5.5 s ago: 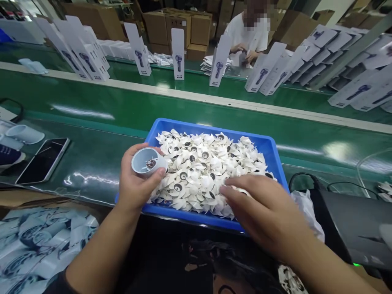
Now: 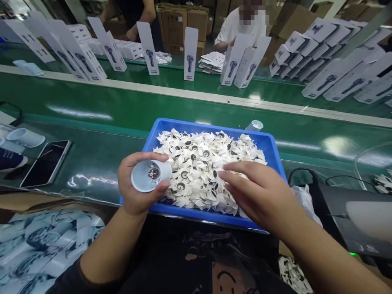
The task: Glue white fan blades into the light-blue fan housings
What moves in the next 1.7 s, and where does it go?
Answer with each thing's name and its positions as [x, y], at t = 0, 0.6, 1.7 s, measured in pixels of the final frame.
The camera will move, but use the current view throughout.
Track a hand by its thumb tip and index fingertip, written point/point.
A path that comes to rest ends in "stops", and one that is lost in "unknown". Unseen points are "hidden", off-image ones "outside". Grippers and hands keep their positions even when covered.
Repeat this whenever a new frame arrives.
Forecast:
light-blue fan housing: [150, 175] [158, 177] [214, 158]
white fan blade: hidden [195, 166] [221, 158]
left hand: [174, 183]/[155, 156] [168, 187]/[161, 161] [223, 169]/[223, 139]

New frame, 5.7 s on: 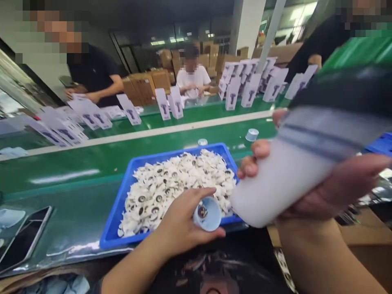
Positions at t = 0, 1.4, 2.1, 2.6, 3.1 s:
light-blue fan housing: [208, 214] [148, 199] [137, 206] [166, 218] [164, 209]
white glue bottle: [312, 151] [242, 189] stops
white fan blade: hidden hidden [177, 186] [166, 216] [163, 208]
left hand: [223, 241]/[213, 197] [161, 202]/[145, 180] [149, 213]/[138, 189] [170, 213]/[169, 202] [175, 207]/[169, 196]

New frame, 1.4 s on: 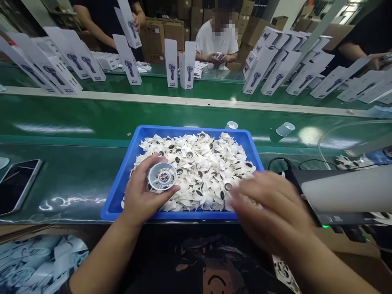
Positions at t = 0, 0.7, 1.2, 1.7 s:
light-blue fan housing: [162, 178] [149, 185] [186, 205] [184, 195]
white fan blade: hidden [199, 170] [190, 205] [183, 193]
left hand: [176, 183]/[160, 155] [162, 195]/[153, 164] [190, 200]/[192, 188] [197, 195]/[191, 181]

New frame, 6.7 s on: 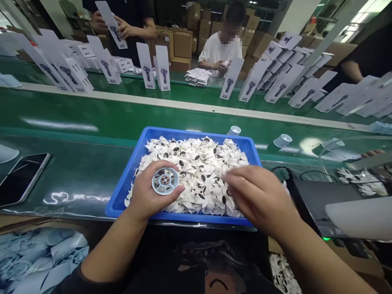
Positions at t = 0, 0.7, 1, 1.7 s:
light-blue fan housing: [165, 180] [156, 179] [187, 191] [204, 203]
white fan blade: hidden [206, 161] [209, 179] [207, 199]
left hand: [182, 183]/[174, 167] [167, 187]/[161, 159] [193, 200]/[193, 172] [208, 204]/[214, 186]

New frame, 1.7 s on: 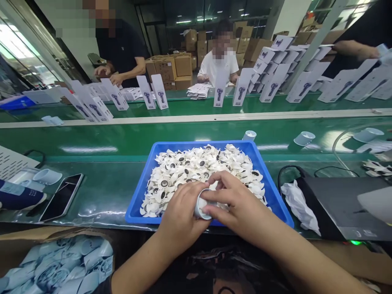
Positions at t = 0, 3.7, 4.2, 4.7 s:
light-blue fan housing: [203, 204] [238, 136] stops
light-blue fan housing: hidden [269, 230] [232, 201] [183, 186]
white glue bottle: [377, 204] hidden hidden [360, 182]
left hand: [208, 206]/[211, 189] [292, 244]/[277, 219] [241, 210]/[238, 183] [196, 186]/[190, 174]

